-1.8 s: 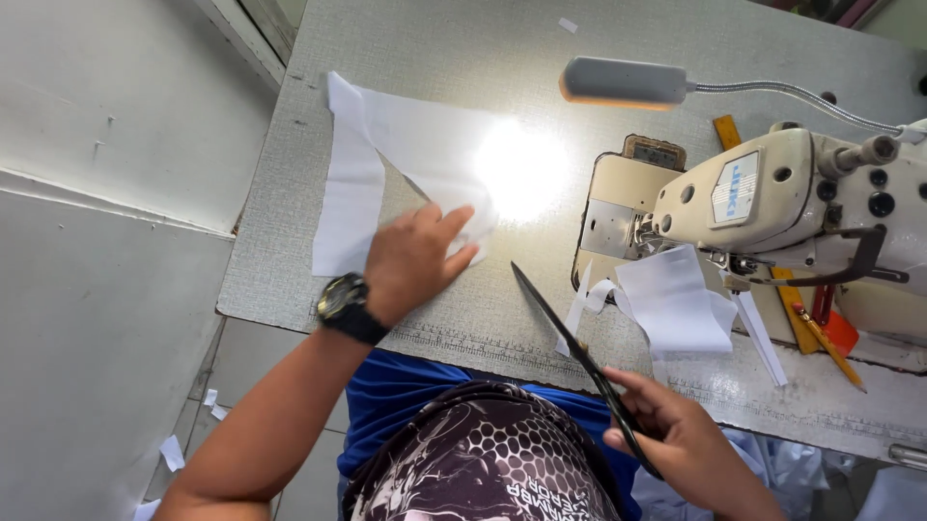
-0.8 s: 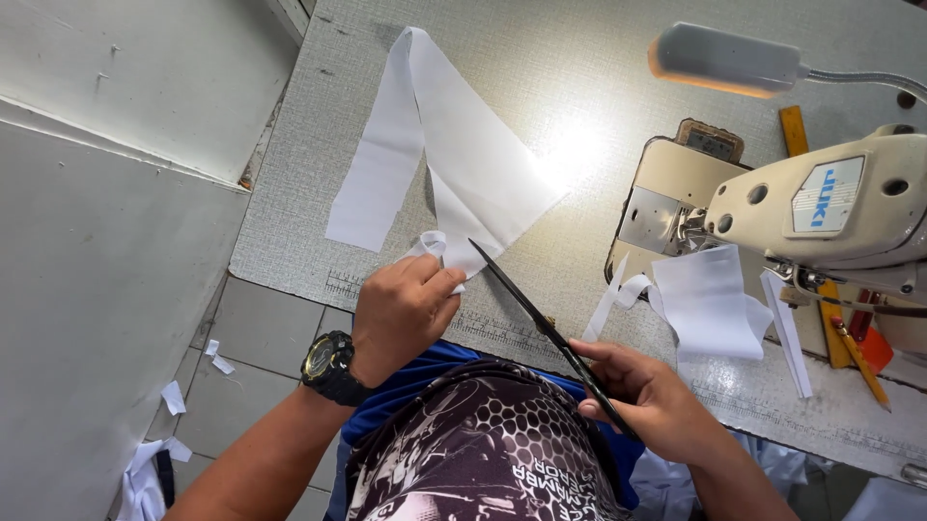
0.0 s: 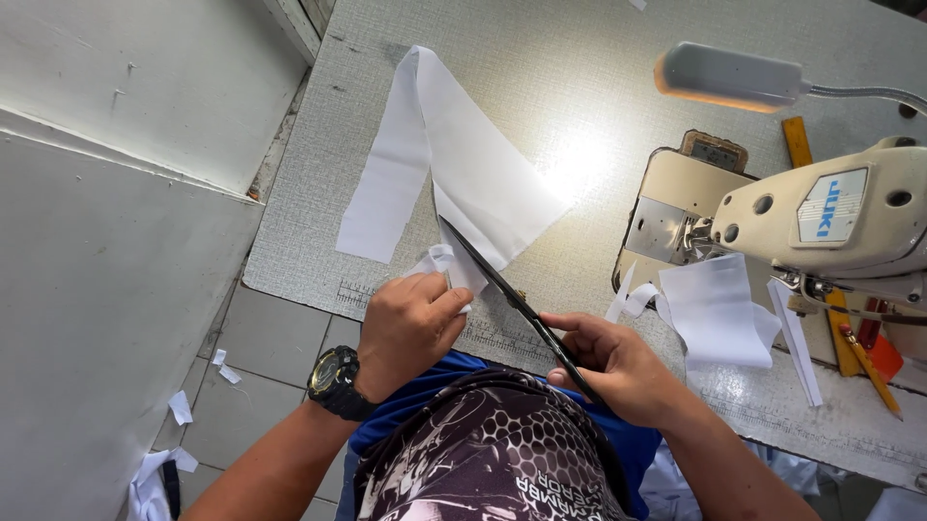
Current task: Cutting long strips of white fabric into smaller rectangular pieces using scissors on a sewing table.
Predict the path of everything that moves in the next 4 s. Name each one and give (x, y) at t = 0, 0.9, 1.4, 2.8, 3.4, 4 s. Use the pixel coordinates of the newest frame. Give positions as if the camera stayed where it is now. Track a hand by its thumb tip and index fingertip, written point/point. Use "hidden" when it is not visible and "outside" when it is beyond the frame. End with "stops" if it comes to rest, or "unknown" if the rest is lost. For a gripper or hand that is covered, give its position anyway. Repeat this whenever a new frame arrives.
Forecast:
black-handled tailor's scissors: (521, 304) (607, 376) (623, 391) (588, 354) (584, 334) (602, 353)
angular white fabric remnant: (449, 162) (457, 164) (465, 196) (462, 227) (470, 245) (457, 196)
left hand: (462, 303)/(463, 298) (474, 209)/(508, 179) (511, 261)/(539, 224) (505, 311)/(537, 270) (503, 326)/(536, 296) (487, 249)/(511, 215)
right hand: (549, 377)/(534, 319) (624, 463)/(618, 390) (627, 467)/(626, 406) (577, 427)/(597, 367) (573, 401)/(588, 350) (598, 436)/(612, 372)

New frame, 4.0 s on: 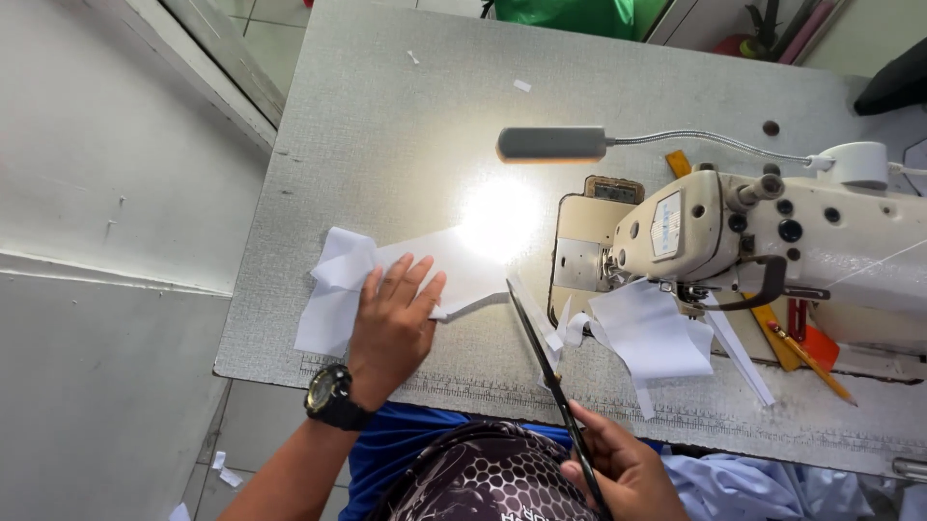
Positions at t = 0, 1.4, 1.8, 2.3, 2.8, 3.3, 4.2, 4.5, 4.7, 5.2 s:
black-handled tailor's scissors: (555, 388) (503, 393) (505, 389) (500, 373) (492, 352) (508, 365) (525, 343) (395, 262) (402, 450) (603, 450)
angular white fabric remnant: (391, 268) (383, 279) (383, 275) (389, 289) (384, 292) (321, 293) (352, 195) (319, 205) (246, 431) hidden
small folded white fabric rectangle: hidden hidden hidden hidden (491, 289) (491, 289) (403, 343) (233, 435) (185, 428) (530, 372)
left hand: (429, 309)/(443, 276) (440, 331)/(452, 295) (441, 336)/(454, 298) (449, 350)/(464, 311) (450, 353)/(462, 316) (388, 332)/(399, 292) (391, 357)/(390, 357) (202, 428)/(206, 435) (214, 331)/(231, 333) (538, 375)/(547, 355)
right hand: (562, 470)/(568, 405) (510, 471)/(515, 410) (511, 461)/(518, 409) (506, 444)/(515, 387) (503, 425)/(504, 370) (520, 454)/(521, 383) (522, 402)/(527, 353) (409, 312)/(402, 270) (470, 475)/(414, 450) outside/(609, 468)

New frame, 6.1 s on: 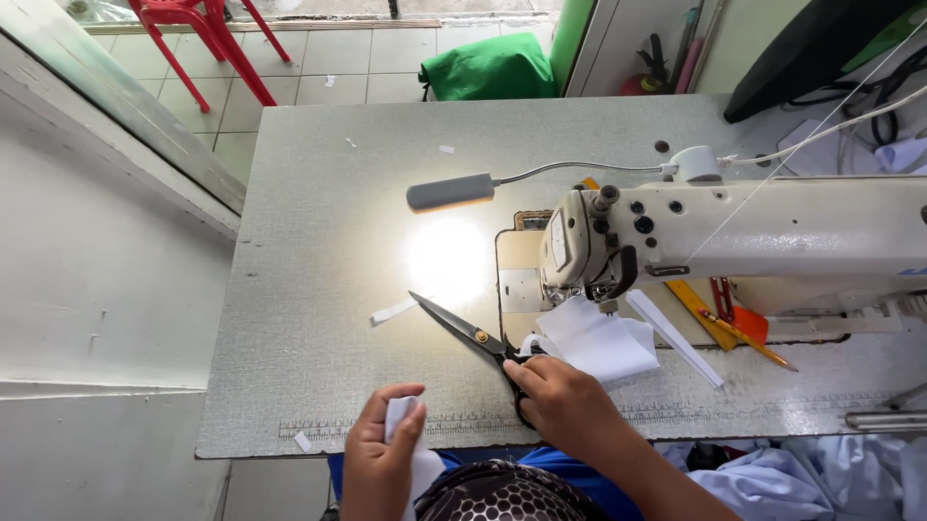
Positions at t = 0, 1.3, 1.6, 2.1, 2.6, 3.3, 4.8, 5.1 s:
black-handled tailor's scissors: (484, 340) (513, 348) stops
small folded white fabric rectangle: (410, 441) (533, 403) (648, 416) (828, 356) stops
long white fabric strip: hidden hidden hidden hidden hidden outside outside (523, 449)
left hand: (423, 413)/(431, 400) (544, 379)/(558, 379) (680, 419)/(691, 385) (682, 460)/(690, 446) (632, 469)/(647, 452) (635, 485)/(640, 473) outside/(782, 438) (501, 439)/(502, 432)
right hand: (528, 398)/(508, 361) (569, 428)/(545, 366) (662, 410)/(639, 409) (844, 367)/(896, 365) outside outside outside (585, 458)/(532, 366)

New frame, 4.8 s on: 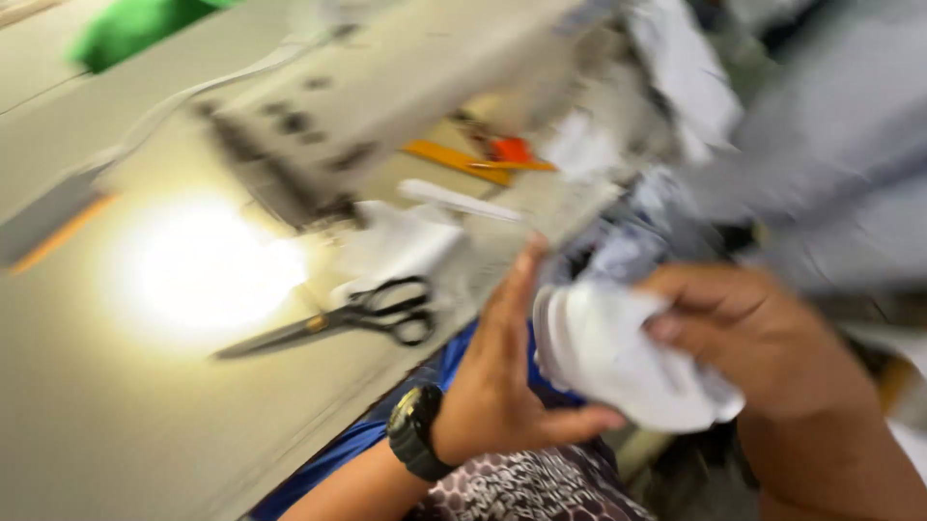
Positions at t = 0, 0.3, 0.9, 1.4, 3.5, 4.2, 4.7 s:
long white fabric strip: (630, 355) (291, 469) (137, 453) (148, 456) (35, 436) (47, 456) (83, 425)
left hand: (617, 425)/(524, 269) (311, 447)/(312, 437) (202, 422)/(107, 413) (68, 430)/(58, 429) outside (158, 400)/(132, 392) (47, 327)/(38, 346)
right hand: (650, 333)/(628, 319) (327, 446)/(278, 364) (275, 423)/(251, 389) (298, 465)/(290, 427) (345, 446)/(333, 422) (408, 336)/(386, 312) (411, 347)/(384, 327)

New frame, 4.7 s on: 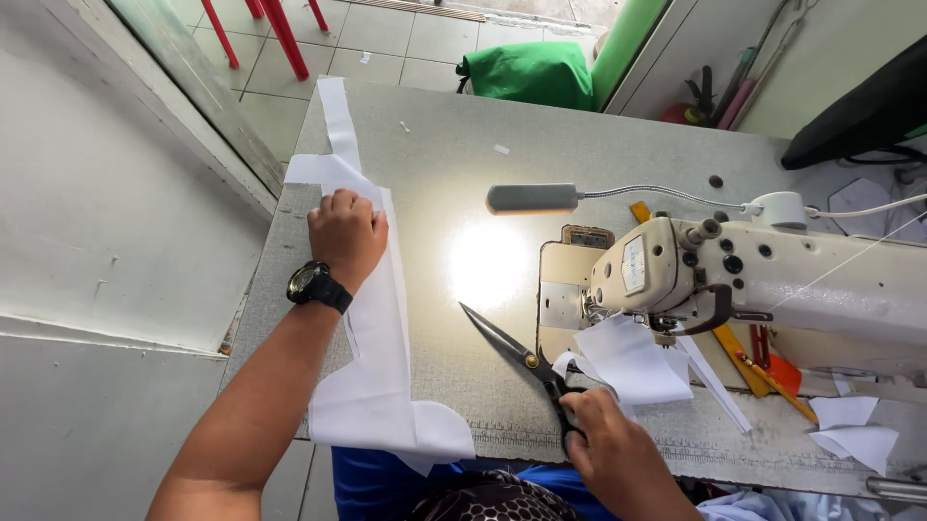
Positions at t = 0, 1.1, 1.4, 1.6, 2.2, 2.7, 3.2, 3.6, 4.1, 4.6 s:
black-handled tailor's scissors: (537, 365) (443, 429) (439, 425) (451, 425) (438, 311) (482, 369) (445, 335) (421, 309) (412, 291) (453, 337)
long white fabric strip: (374, 297) (378, 284) (378, 284) (379, 286) (341, 328) (342, 311) (332, 314) (330, 313) (330, 312) (334, 332)
left hand: (378, 214)/(365, 220) (466, 224)/(459, 175) (413, 394)/(372, 343) (436, 417)/(374, 356) (293, 416)/(288, 401) (275, 375)/(255, 363) (278, 375)/(257, 363) (278, 377)/(256, 363) (279, 378)/(258, 364) (387, 345)/(370, 313)
right hand: (573, 439)/(564, 404) (475, 491)/(458, 451) (482, 498)/(455, 447) (480, 495)/(466, 440) (461, 370)/(455, 327) (516, 429)/(509, 387) (472, 384)/(469, 349) (451, 354)/(450, 325) (441, 333)/(439, 304) (481, 397)/(472, 352)

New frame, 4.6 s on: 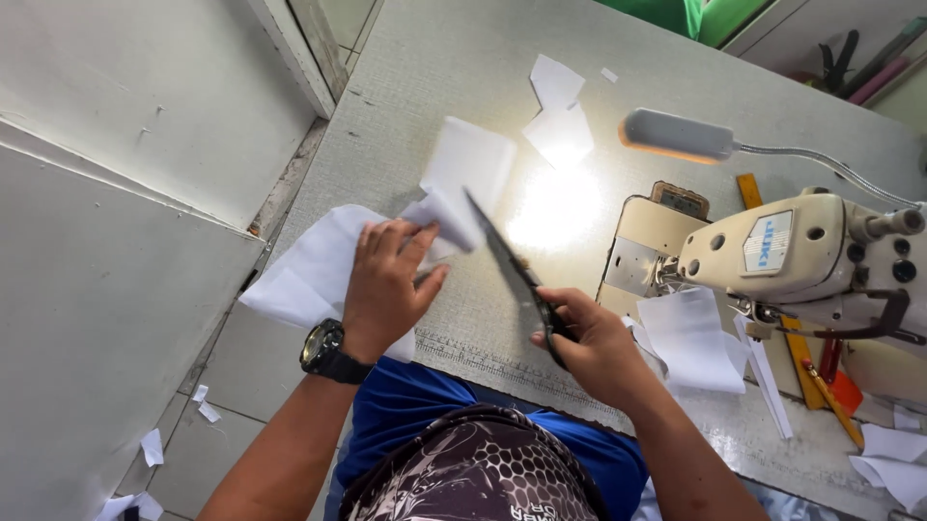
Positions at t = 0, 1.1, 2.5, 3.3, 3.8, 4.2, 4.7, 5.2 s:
black-handled tailor's scissors: (524, 275) (500, 345) (595, 313) (603, 281) stops
long white fabric strip: (391, 239) (403, 259) (311, 270) outside outside hidden hidden hidden
squarish white fabric piece: (691, 340) (691, 340) (691, 340) (691, 340) (691, 340) (691, 340) (788, 341) (838, 366)
left hand: (447, 266)/(438, 228) (386, 291)/(362, 247) (278, 266)/(278, 277) (551, 447)/(560, 445) unknown
right hand: (535, 343)/(534, 295) (518, 413)/(513, 372) (576, 384)/(594, 332) outside outside unknown

